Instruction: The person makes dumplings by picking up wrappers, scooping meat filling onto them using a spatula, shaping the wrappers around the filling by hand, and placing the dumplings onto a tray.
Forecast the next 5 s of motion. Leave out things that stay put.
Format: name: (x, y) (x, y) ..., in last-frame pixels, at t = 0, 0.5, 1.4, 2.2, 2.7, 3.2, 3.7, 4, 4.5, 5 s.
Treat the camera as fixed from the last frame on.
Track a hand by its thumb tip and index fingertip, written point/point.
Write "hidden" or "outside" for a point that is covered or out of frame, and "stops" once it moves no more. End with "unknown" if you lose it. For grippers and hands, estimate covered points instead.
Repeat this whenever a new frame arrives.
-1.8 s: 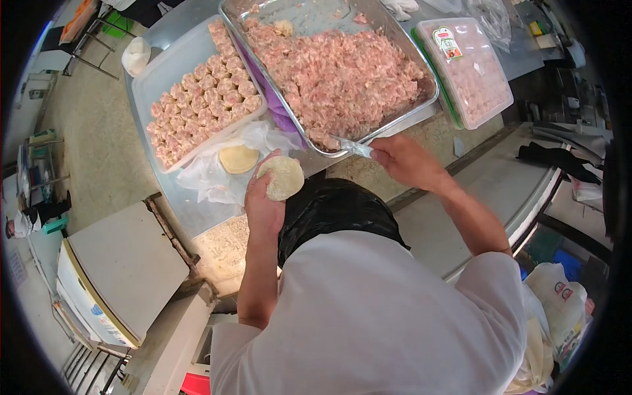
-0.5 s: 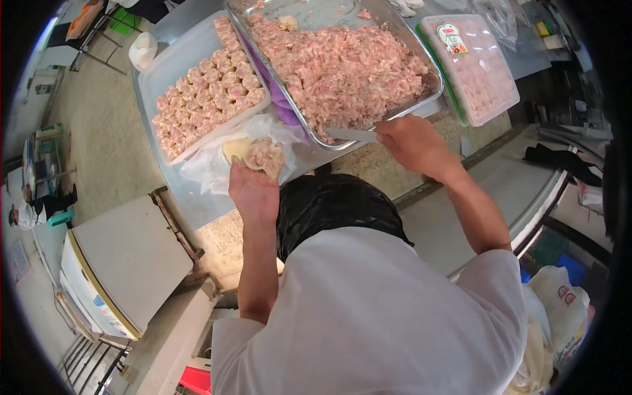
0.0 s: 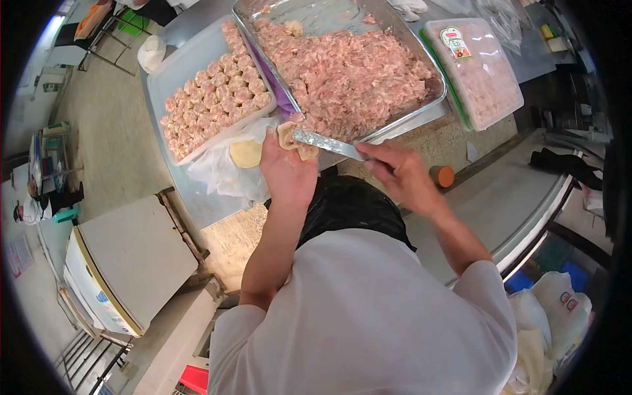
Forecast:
flat metal spatula: (334, 146) (331, 143) (350, 141) (324, 151) (351, 167) (353, 163) (361, 132) (360, 143) (328, 168) (315, 167)
round dumpling wrapper / dumpling: (297, 139) (293, 134) (300, 152) (294, 141) (319, 189) (305, 178) (297, 174) (301, 174) (300, 177) (281, 186)
left hand: (266, 130)/(292, 116) (257, 127)/(282, 113) (275, 136)/(300, 134) (260, 131)/(284, 121) (344, 208)/(342, 180) (331, 184)/(316, 173) (320, 173)/(314, 172) (324, 177)/(316, 174) (330, 189)/(317, 172) (307, 185)/(298, 183)
right hand: (369, 162)/(361, 143) (369, 164)/(358, 145) (378, 152)/(378, 158) (360, 166)/(347, 150) (377, 155)/(389, 151) (380, 154)/(394, 153) (391, 137)/(396, 134) (387, 144)/(396, 146) (358, 158)/(367, 157) (346, 153)/(359, 150)

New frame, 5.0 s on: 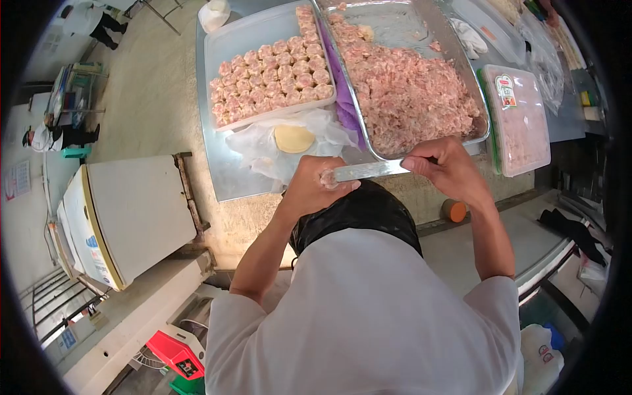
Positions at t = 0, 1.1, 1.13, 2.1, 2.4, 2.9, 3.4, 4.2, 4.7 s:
flat metal spatula: (369, 170) (304, 150) (302, 147) (232, 39) (227, 48) (230, 49) (253, 21) (406, 125) (393, 147)
round dumpling wrapper / dumpling: (330, 179) (275, 160) (272, 158) (204, 63) (205, 60) (211, 69) (213, 70) stops
left hand: (355, 185)/(347, 180) (303, 166)/(293, 160) (300, 164)/(290, 158) (207, 73)/(216, 63) (207, 74)/(215, 63) (209, 71)/(220, 58) (219, 57)/(231, 47) (290, 20)/(292, 16) (309, 137)/(301, 130)
right hand: (403, 165)/(413, 166) (339, 136)/(352, 135) (337, 133)/(350, 132) (245, 27)/(247, 24) (233, 30)/(233, 27) (232, 33)/(227, 30) (270, 7)/(276, 4) (418, 158)/(410, 156) (410, 176)/(405, 166)

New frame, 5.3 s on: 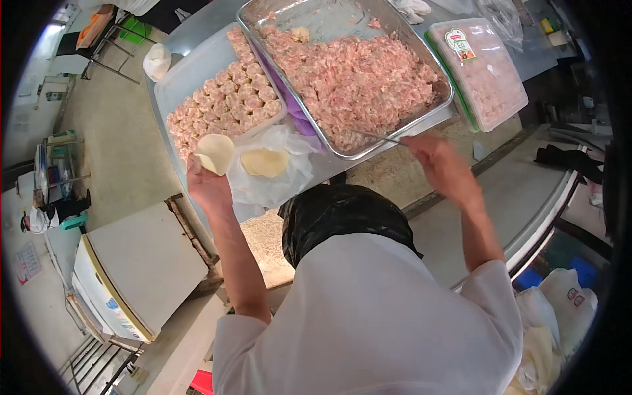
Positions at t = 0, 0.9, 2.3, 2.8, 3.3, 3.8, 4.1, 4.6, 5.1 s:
flat metal spatula: (379, 137) (374, 146) (332, 161) (364, 131) (357, 158) (322, 164) (345, 167) (350, 176) (352, 160)
round dumpling wrapper / dumpling: (214, 154) (268, 169) (299, 145) (289, 167) (296, 161) (296, 155) (310, 174) (317, 188) (304, 179)
left hand: (198, 159)/(197, 150) (252, 168)/(249, 156) (275, 142)/(289, 124) (258, 161)/(278, 146) (260, 162)/(285, 142) (265, 149)/(281, 136) (316, 184)/(321, 166) (341, 203)/(334, 190) (341, 195)/(328, 155)
right hand: (419, 151)/(407, 140) (394, 147)/(393, 148) (369, 177)/(359, 160) (402, 138)/(393, 133) (391, 169)/(376, 156) (362, 175)/(346, 162) (384, 157)/(382, 152) (383, 161)/(396, 160) (383, 150)/(400, 152)

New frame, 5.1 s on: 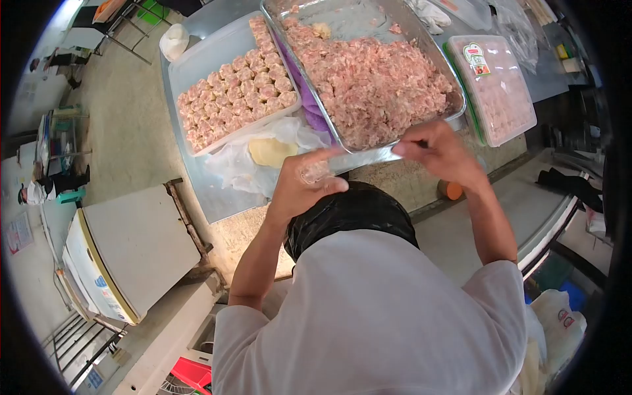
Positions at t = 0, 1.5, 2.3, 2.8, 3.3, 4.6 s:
flat metal spatula: (363, 158) (348, 164) (326, 159) (340, 137) (339, 129) (379, 137)
round dumpling wrapper / dumpling: (314, 172) (312, 174) (298, 171) (296, 159) (276, 128) (252, 42)
left hand: (350, 191)/(340, 150) (339, 180)/(326, 176) (321, 174)/(308, 171) (322, 168)/(307, 153) (289, 140)/(288, 120) (280, 144)/(278, 135)
right hand: (396, 151)/(411, 155) (382, 150)/(397, 151) (363, 144)/(371, 142) (371, 128)/(382, 131) (367, 120)/(384, 131) (391, 154)/(391, 145)

